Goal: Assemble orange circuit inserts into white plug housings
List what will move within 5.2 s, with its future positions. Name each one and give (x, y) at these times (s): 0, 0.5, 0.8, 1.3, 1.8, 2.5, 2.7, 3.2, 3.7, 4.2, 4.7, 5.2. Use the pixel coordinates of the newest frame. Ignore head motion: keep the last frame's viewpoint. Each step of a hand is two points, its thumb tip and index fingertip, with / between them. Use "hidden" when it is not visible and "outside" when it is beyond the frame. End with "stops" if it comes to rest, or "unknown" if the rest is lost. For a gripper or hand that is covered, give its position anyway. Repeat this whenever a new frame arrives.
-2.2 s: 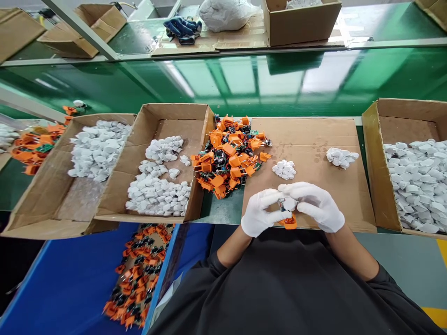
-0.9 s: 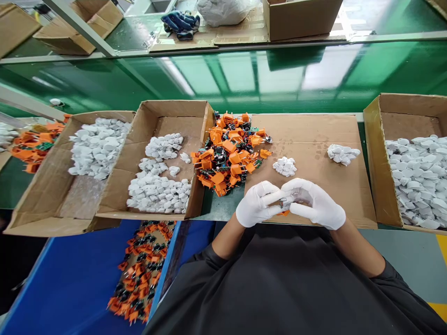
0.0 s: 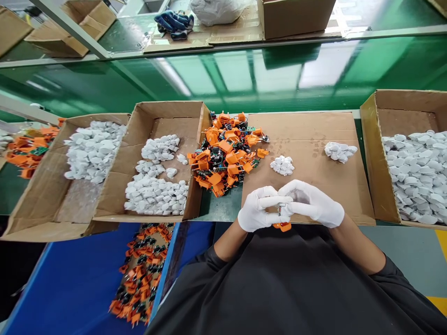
orange circuit insert with wires: (283, 225) (281, 219) (281, 219) (281, 216) (281, 215) (285, 218) (283, 219) (291, 223) (286, 225) (288, 227) hidden hidden
white plug housing: (284, 210) (283, 207) (284, 207) (282, 202) (284, 199) (277, 196) (278, 199) (283, 209) stops
left hand: (292, 219)/(293, 200) (288, 212)/(288, 198) (289, 212)/(290, 199) (288, 212)/(285, 196) (287, 209)/(285, 194) (282, 208)/(283, 195) (282, 208)/(282, 196) (290, 217)/(289, 198) (288, 217)/(286, 203) (289, 219)/(288, 204) (285, 213)/(292, 203) (285, 214)/(288, 203)
right hand: (283, 209)/(281, 199) (281, 211)/(279, 197) (281, 211)/(280, 198) (282, 205)/(275, 192) (279, 206)/(273, 192) (288, 195)/(284, 184) (284, 200)/(276, 197) (285, 211)/(277, 194) (291, 220)/(272, 199) (284, 221)/(271, 199) (282, 219)/(271, 199) (282, 221)/(269, 193)

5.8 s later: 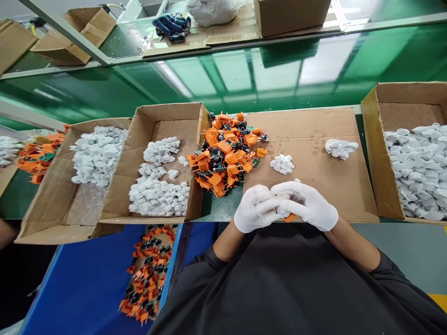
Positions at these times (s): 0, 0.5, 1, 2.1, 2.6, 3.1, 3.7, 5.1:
orange circuit insert with wires: (290, 217) (278, 226) (270, 220) (293, 218) (284, 216) (287, 216) (291, 215) (290, 213)
white plug housing: (282, 210) (280, 200) (281, 205) (280, 199) (276, 199) (273, 204) (282, 208) (280, 200)
left hand: (287, 212)/(288, 201) (275, 211)/(277, 196) unknown
right hand: (280, 204)/(269, 193) (282, 207)/(271, 192) (280, 203)/(274, 195) (286, 204)/(277, 198) (281, 205)/(279, 192) (282, 206)/(272, 196) (282, 202)/(283, 199) (281, 189)/(275, 183)

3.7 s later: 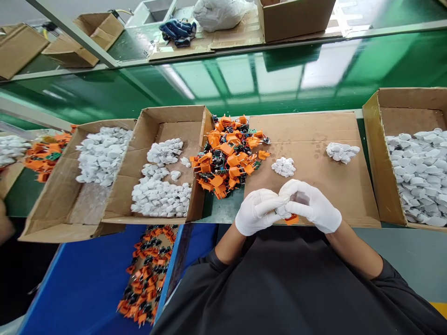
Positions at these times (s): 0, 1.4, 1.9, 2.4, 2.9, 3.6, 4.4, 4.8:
orange circuit insert with wires: (291, 219) (291, 217) (265, 214) (271, 222) (291, 231) (292, 226) (296, 224) (289, 198)
white plug housing: (283, 211) (281, 203) (281, 211) (281, 214) (280, 207) (277, 208) (279, 204) (280, 197)
right hand: (283, 206)/(284, 202) (282, 192)/(276, 186) (278, 198)/(274, 189) (279, 206)/(274, 198) (286, 215)/(279, 204) (284, 209)/(277, 206) (282, 209)/(276, 199) (285, 204)/(280, 185)

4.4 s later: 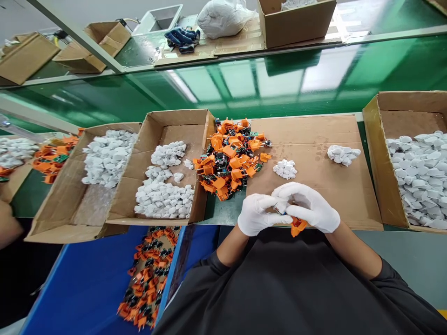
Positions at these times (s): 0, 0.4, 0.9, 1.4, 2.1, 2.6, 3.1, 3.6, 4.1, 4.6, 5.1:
orange circuit insert with wires: (298, 225) (290, 200) hidden hidden (293, 203) (271, 211) (269, 211) (282, 206) (279, 209) (282, 206) (288, 209)
white plug housing: (281, 206) (282, 199) (284, 204) (283, 204) (285, 200) (285, 197) (285, 197) (280, 191) (280, 192) (279, 188) (280, 192)
left hand: (294, 219)/(284, 209) (289, 205)/(289, 197) (286, 206)/(291, 193) (290, 208)/(292, 192) (285, 203)/(287, 193) (272, 193)/(282, 197) (274, 190)/(283, 185) (277, 195)/(279, 174) (277, 187)/(280, 173) (272, 185)/(282, 174) (287, 199)/(282, 180)
right hand: (285, 210)/(279, 200) (287, 206)/(282, 187) (285, 204)/(280, 193) (284, 204)/(279, 190) (290, 192)/(281, 182) (280, 200)/(275, 189) unknown

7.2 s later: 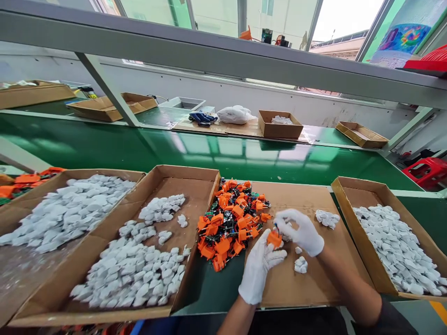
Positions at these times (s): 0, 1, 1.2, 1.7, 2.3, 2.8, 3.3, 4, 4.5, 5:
orange circuit insert with wires: (275, 239) (284, 177) stops
white plug housing: (279, 226) (292, 177) stops
orange circuit insert with wires: (265, 217) (265, 217) (265, 217) (265, 217) (265, 217) (265, 217) (265, 217) (282, 230) (286, 258) (299, 270)
left hand: (266, 240)/(270, 229) (276, 248)/(278, 240) (279, 251)/(279, 241) (282, 253)/(282, 243) (284, 252)/(284, 243) (307, 256)/(313, 275) (274, 248)/(283, 251) (268, 237)/(280, 236) (277, 241)/(280, 235) (292, 253)/(293, 244)
right hand: (278, 219)/(275, 215) (297, 247)/(302, 248) (298, 248)/(301, 250) (322, 218)/(318, 216) (334, 216)/(333, 214) (300, 277)/(297, 253) (287, 228)/(278, 222) (287, 236)/(281, 229) (306, 256)/(301, 240) (298, 254)/(296, 249)

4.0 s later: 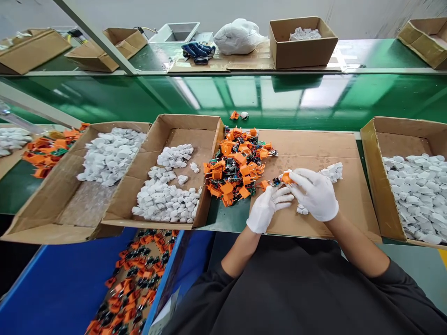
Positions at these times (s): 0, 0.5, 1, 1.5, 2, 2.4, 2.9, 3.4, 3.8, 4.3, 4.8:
orange circuit insert with wires: (285, 178) (287, 202) (297, 213) (294, 213) (295, 210) (294, 204) (301, 203) (295, 205) (297, 206) (295, 213) (284, 214)
small handful of white plastic pieces: (302, 209) (306, 206) (305, 204) (306, 206) (306, 206) (307, 205) (307, 205) (304, 206) (304, 205) (304, 203) (309, 201)
left hand: (270, 183)/(284, 183) (279, 187)/(285, 183) (292, 198)/(297, 191) (296, 206)/(291, 193) (293, 210)/(288, 193) (294, 210)/(290, 193) (287, 199)/(291, 188) (283, 204)/(277, 187) (283, 201)/(281, 190) (284, 202)/(288, 193) (287, 198)/(287, 191)
right hand: (290, 184)/(285, 177) (307, 202)/(304, 188) (298, 200)/(296, 195) (294, 204)/(297, 204) (300, 206)/(297, 200) (299, 206)/(293, 198) (293, 208)/(296, 191) (286, 211)/(286, 193) (289, 208)/(286, 194) (289, 204)/(290, 196) (297, 201)/(291, 188)

